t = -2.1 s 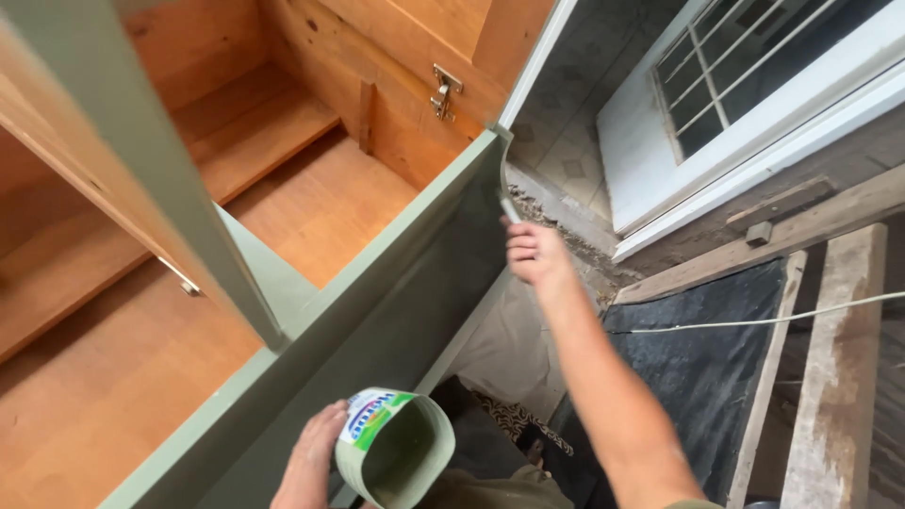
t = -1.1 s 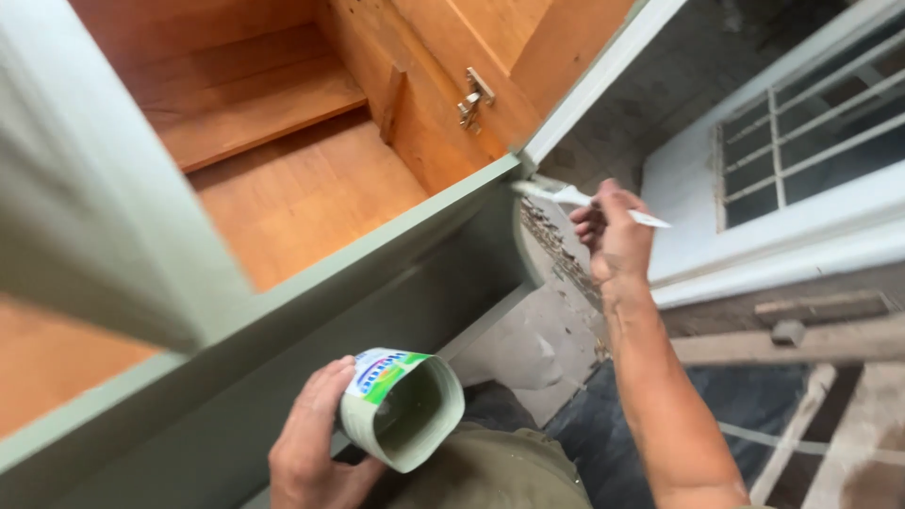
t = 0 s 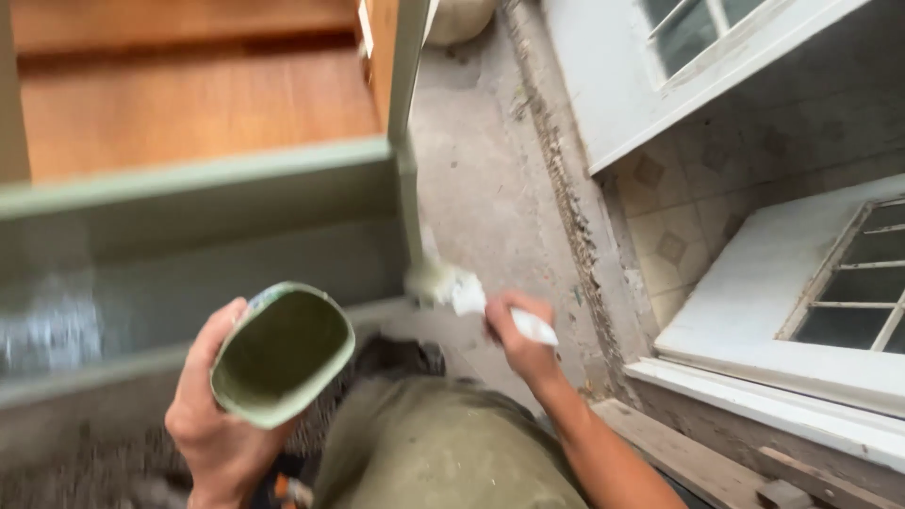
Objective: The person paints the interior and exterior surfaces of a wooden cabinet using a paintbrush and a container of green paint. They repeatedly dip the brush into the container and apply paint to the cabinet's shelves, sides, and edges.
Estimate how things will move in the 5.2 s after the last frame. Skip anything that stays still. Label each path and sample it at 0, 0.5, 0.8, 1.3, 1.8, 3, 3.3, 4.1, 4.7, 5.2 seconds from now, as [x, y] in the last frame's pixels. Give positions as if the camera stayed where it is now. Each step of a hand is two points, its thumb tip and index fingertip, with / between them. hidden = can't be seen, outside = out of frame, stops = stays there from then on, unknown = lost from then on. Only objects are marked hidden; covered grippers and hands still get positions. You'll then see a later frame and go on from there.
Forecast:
cut plastic paint container: [283, 353] [312, 324] [345, 434] [328, 478] [279, 490] [310, 444] [313, 432] [236, 480] [197, 485] outside
white-handled paintbrush: [478, 300] [509, 283] [519, 302] [484, 349] [467, 377] [349, 455] [351, 462] [344, 258] [244, 261] [207, 326]
left hand: [307, 370]/[227, 319] [316, 339]/[247, 302] [346, 429]/[275, 445] [349, 479]/[268, 498] [297, 502]/outside [320, 458]/[249, 456] [321, 448]/[250, 446] [251, 495]/[173, 506] [223, 483]/outside outside
right hand: [494, 306]/[490, 330] [524, 298]/[514, 300] [520, 306]/[509, 306] [508, 351]/[488, 353] [487, 386]/[465, 388] [340, 457]/[322, 461] [341, 466]/[336, 463] [345, 207]/[355, 239] [226, 259]/[252, 256] [205, 322]/[224, 320]

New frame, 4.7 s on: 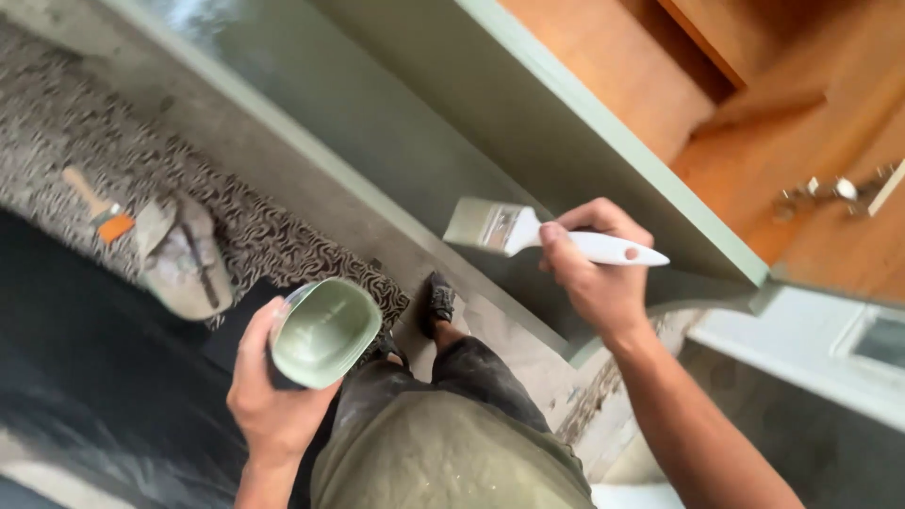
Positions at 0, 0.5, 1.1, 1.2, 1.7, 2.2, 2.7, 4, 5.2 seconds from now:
cut plastic paint container: [324, 332] [229, 359] [186, 414] [185, 418] [201, 418] [171, 407] [204, 399] [224, 391] [230, 399]
white-handled paintbrush: [546, 236] [449, 234] [321, 145] [399, 211] [545, 331] [526, 314] [570, 243] [528, 269] [552, 298]
left hand: [336, 346]/[272, 309] [243, 380]/[164, 356] [212, 416]/[117, 414] [215, 410]/[121, 414] [244, 407]/[142, 411] [238, 386]/[129, 401] [257, 385]/[144, 401] [255, 380]/[157, 385] [248, 390]/[158, 393]
right hand: [539, 223]/[552, 236] [452, 231]/[466, 244] [331, 143]/[353, 157] [403, 200]/[421, 216] [520, 329]/[541, 334] [515, 306]/[535, 320] [547, 246]/[571, 258] [531, 279]/[545, 277] [557, 295]/[568, 306]

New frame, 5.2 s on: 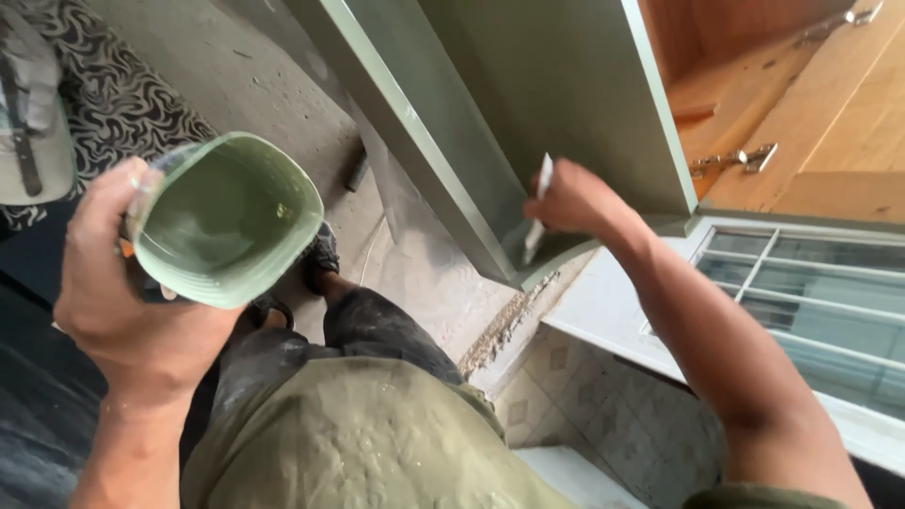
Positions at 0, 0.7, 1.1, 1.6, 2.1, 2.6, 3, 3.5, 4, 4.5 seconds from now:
cut plastic paint container: [223, 221] [240, 219] [246, 227] [252, 225] [253, 231] [244, 240] [234, 244] [260, 236] [248, 230] [255, 227]
white-handled paintbrush: [539, 209] [554, 199] [514, 184] [525, 173] [521, 185] [512, 183] [513, 181] [518, 187] [510, 190] [530, 183]
left hand: [239, 222]/[134, 177] [245, 224]/[152, 173] [237, 226]/[157, 181] [246, 223]/[166, 182] [250, 237]/[164, 193] [236, 243]/[147, 199] [238, 254]/[141, 204] [261, 240]/[150, 199] [241, 246]/[143, 196] [244, 226]/[157, 184]
right hand: [543, 207]/[553, 216] [555, 200]/[566, 202] [512, 189]/[526, 185] [517, 178]/[523, 185] [523, 200]/[536, 198] [524, 185]/[528, 189] [522, 191]/[536, 192] [522, 193]/[535, 194] [506, 212]/[507, 210] [521, 193]/[530, 194]

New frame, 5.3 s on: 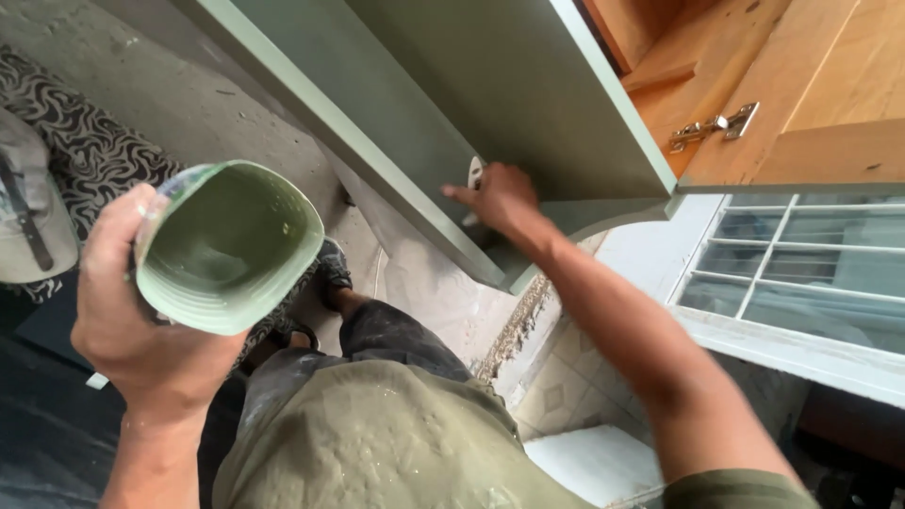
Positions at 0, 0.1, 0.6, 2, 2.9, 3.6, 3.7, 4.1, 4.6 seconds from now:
cut plastic paint container: [228, 247] [236, 248] [191, 251] [195, 249] [241, 195] [291, 161] [266, 151] [125, 164] [106, 195]
white-handled paintbrush: [472, 192] [473, 176] [477, 197] outside [353, 171] [411, 141] [501, 106] [371, 43] [404, 102]
left hand: [237, 237]/[144, 205] [239, 236]/[142, 206] [197, 246]/[84, 214] [210, 269]/[80, 224] [256, 230]/[132, 162] [300, 193]/[201, 121] [281, 187]/[181, 120] [146, 200]/[5, 140] [126, 215]/outside
right hand: [442, 188]/[483, 204] [442, 173]/[489, 192] [444, 190]/[480, 209] outside/[331, 7] [329, 158]/[340, 171] [394, 171]/[405, 167] [478, 115]/[476, 101] [379, 47]/[375, 43] [404, 126]/[417, 124]

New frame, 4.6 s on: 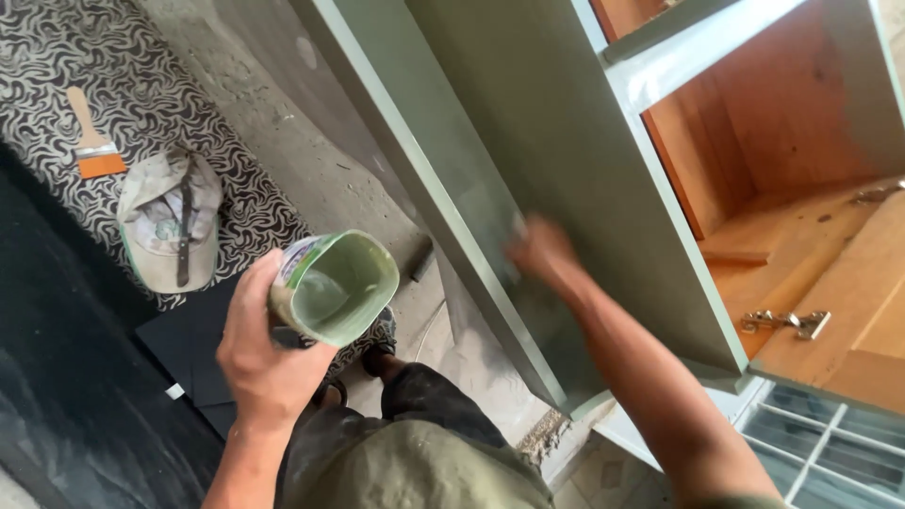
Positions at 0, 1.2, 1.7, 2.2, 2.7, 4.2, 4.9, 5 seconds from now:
cut plastic paint container: [334, 288] [276, 264] [270, 281] [342, 264] [294, 323] [421, 356] [389, 353] [375, 364]
white-handled paintbrush: [518, 235] [495, 165] [444, 98] [562, 312] [426, 45] [558, 279] [559, 331] [536, 263]
left hand: [334, 301]/[275, 264] [279, 275]/[207, 240] [262, 278]/[198, 251] [342, 280]/[279, 231] [289, 318]/[228, 298] [407, 343]/[378, 317] [383, 353]/[332, 320] [370, 358]/[316, 328]
right hand: [512, 253]/[522, 253] [495, 156]/[507, 161] [447, 117]/[451, 118] [563, 312]/[564, 319] [433, 52]/[434, 60] [553, 274]/[562, 288] [548, 323]/[563, 339] [523, 252]/[535, 283]

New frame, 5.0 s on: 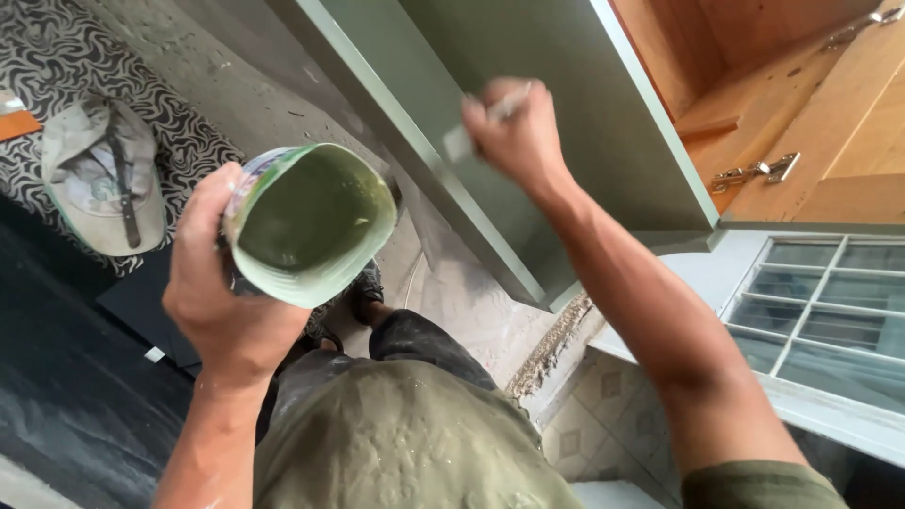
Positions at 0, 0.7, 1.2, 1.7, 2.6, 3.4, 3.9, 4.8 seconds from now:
cut plastic paint container: [310, 225] [261, 237] [295, 203] [320, 217] [276, 242] [259, 162] [220, 156] [7, 58]
white-handled paintbrush: [485, 122] [436, 75] [569, 260] [565, 244] [398, 23] [348, 91] [230, 117] outside
left hand: [307, 225]/[225, 179] [253, 241]/[154, 206] [313, 226]/[208, 167] [338, 223]/[263, 186] [287, 259]/[180, 215] [267, 202]/[152, 142] [243, 199]/[89, 124] [58, 108]/outside
right hand: [470, 112]/[487, 144] [424, 68]/[452, 88] [561, 241]/[588, 260] [546, 241]/[553, 250] [394, 10]/[418, 53] [313, 90]/[340, 109] [215, 147]/[216, 133] outside

